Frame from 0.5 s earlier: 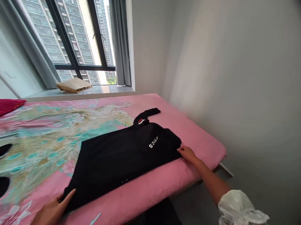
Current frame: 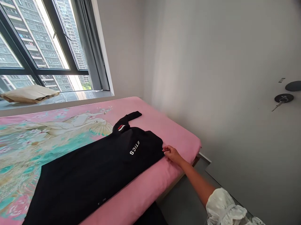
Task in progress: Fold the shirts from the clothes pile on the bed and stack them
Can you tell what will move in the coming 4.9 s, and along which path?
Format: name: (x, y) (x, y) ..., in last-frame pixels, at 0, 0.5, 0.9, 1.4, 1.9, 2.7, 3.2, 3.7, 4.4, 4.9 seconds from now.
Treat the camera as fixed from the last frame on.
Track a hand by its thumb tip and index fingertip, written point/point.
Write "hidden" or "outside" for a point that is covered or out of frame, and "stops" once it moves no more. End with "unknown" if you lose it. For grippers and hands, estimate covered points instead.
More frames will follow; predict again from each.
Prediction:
black shirt with white lettering: (99, 167) (97, 175) (97, 175) (97, 175) (97, 175) (115, 153) (112, 147) (102, 169) (108, 162) (100, 173)
right hand: (165, 152)/(164, 150) (148, 163)/(144, 161) (139, 182)/(137, 169) (141, 180)/(139, 167) (140, 179)/(137, 166) (138, 180)/(131, 166) (138, 181)/(132, 166) (138, 183)/(135, 174) (139, 182)/(134, 176) (137, 185)/(133, 174)

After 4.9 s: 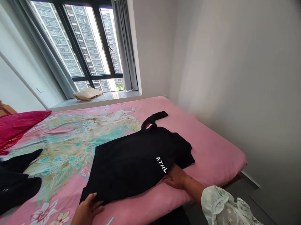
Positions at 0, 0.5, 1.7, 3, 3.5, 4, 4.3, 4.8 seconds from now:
black shirt with white lettering: (136, 161) (135, 163) (135, 161) hidden (148, 142) (142, 148) stops
left hand: (97, 190)/(96, 191) (93, 181)/(90, 182) (99, 188)/(95, 193) unknown

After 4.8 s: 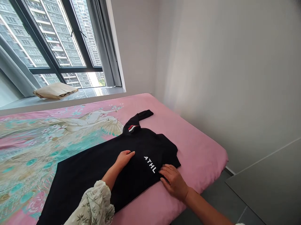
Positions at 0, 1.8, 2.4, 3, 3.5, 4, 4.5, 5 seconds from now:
black shirt with white lettering: (114, 171) (115, 177) (114, 170) (113, 169) (112, 168) (111, 165) (112, 166) (114, 169)
right hand: (163, 178)/(158, 174) (143, 185)/(136, 179) (143, 186)/(138, 173) (147, 190)/(144, 181) (169, 163)/(163, 151) (164, 159)/(163, 157) (165, 162)/(157, 154) (165, 168)/(159, 159)

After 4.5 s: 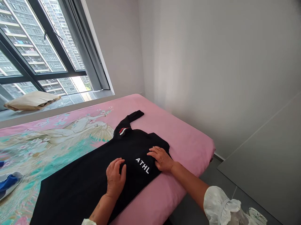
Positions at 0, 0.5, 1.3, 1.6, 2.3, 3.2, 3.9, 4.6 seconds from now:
black shirt with white lettering: (103, 175) (105, 178) (104, 176) (103, 176) (103, 177) (104, 177) (104, 186) (111, 182)
left hand: (124, 165)/(124, 161) (130, 183)/(126, 171) (134, 178)/(130, 165) (135, 177)/(131, 164) (138, 175)/(140, 162) (130, 168)/(133, 159) outside/(72, 219) outside
right hand: (158, 161)/(149, 155) (158, 167)/(152, 160) (157, 166)/(154, 163) (158, 166)/(154, 162) (156, 163)/(155, 161) (137, 184)/(133, 179) (140, 190)/(133, 182) (141, 197)/(131, 197)

